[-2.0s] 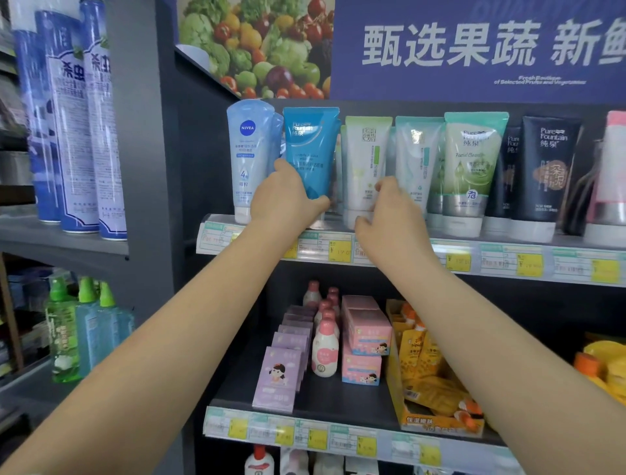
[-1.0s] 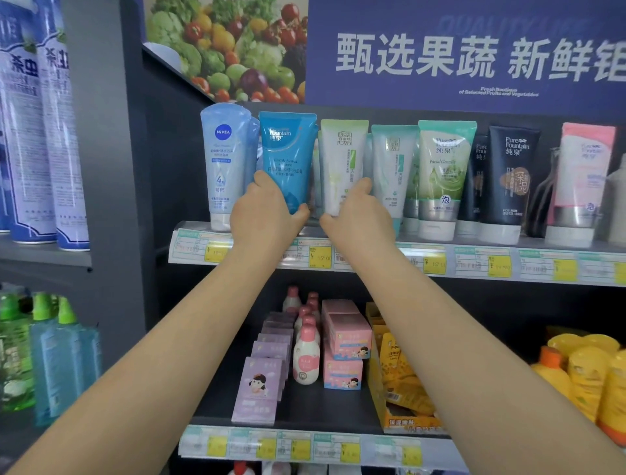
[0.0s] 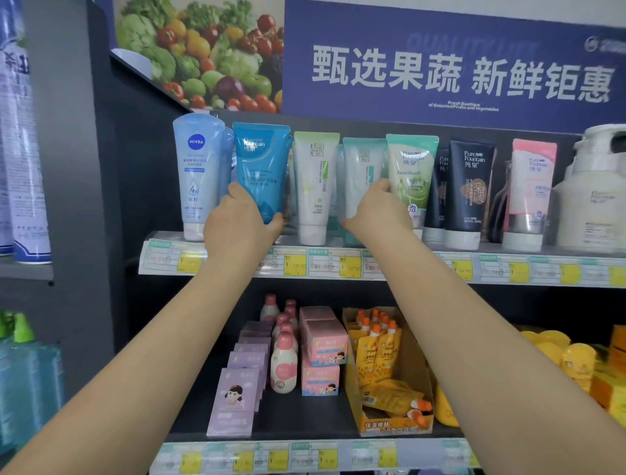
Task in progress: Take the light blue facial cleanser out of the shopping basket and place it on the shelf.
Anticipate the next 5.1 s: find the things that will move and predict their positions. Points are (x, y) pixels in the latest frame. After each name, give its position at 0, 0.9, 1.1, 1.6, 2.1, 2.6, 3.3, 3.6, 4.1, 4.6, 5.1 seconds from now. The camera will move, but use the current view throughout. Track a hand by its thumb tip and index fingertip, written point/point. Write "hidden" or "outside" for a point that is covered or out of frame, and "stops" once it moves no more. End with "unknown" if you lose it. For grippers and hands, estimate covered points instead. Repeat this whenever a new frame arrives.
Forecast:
left hand: (278, 210)/(238, 195) (278, 211)/(239, 196) (277, 211)/(239, 195) (277, 210)/(239, 197) (278, 210)/(239, 197) (277, 210)/(238, 198) (342, 240)/(319, 204) (426, 273)/(425, 251) (445, 278)/(445, 261) stops
right hand: (345, 218)/(385, 184) (345, 219)/(382, 194) (343, 221)/(382, 198) (338, 225)/(380, 201) (342, 211)/(379, 200) (386, 223)/(427, 202) (399, 215)/(431, 197) (467, 214)/(494, 192) (446, 225)/(480, 208) (449, 218)/(478, 209) (507, 226)/(553, 214)

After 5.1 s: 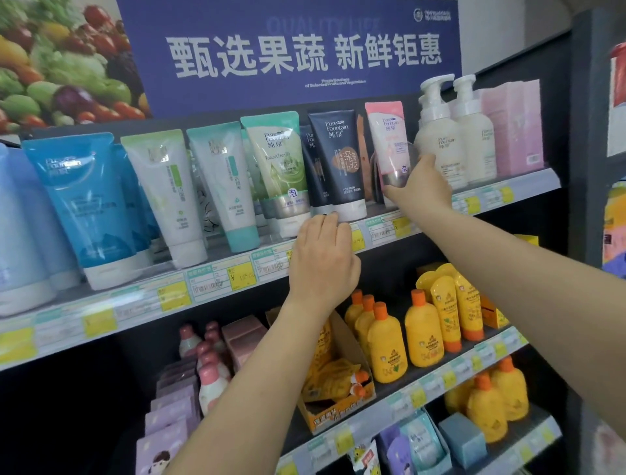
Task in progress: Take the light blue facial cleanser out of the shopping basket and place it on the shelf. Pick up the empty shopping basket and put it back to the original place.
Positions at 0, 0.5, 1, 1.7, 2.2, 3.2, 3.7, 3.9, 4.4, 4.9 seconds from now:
left hand: (343, 249)/(340, 238) (339, 249)/(340, 239) (340, 248)/(341, 239) (339, 249)/(340, 237) (341, 251)/(342, 238) (408, 424)/(382, 367) outside outside outside outside
right hand: (383, 186)/(415, 165) (385, 187)/(406, 167) (387, 189)/(409, 165) (323, 187)/(362, 148) (328, 200)/(354, 174) (400, 389)/(393, 345) outside outside outside outside

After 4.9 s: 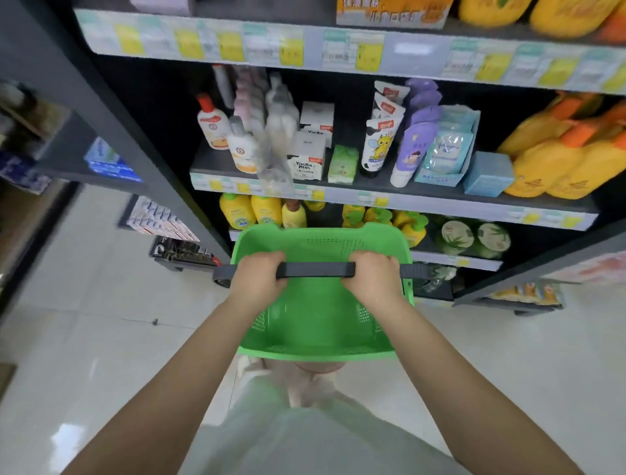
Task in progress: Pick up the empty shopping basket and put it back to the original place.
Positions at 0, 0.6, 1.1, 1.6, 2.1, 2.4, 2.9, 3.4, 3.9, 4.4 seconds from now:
green shopping basket with black handle: (319, 294) (73, 351) outside outside hidden hidden hidden hidden hidden hidden
left hand: (281, 274)/(280, 269) outside outside unknown
right hand: (345, 271)/(351, 272) (75, 259)/(98, 249) outside outside unknown

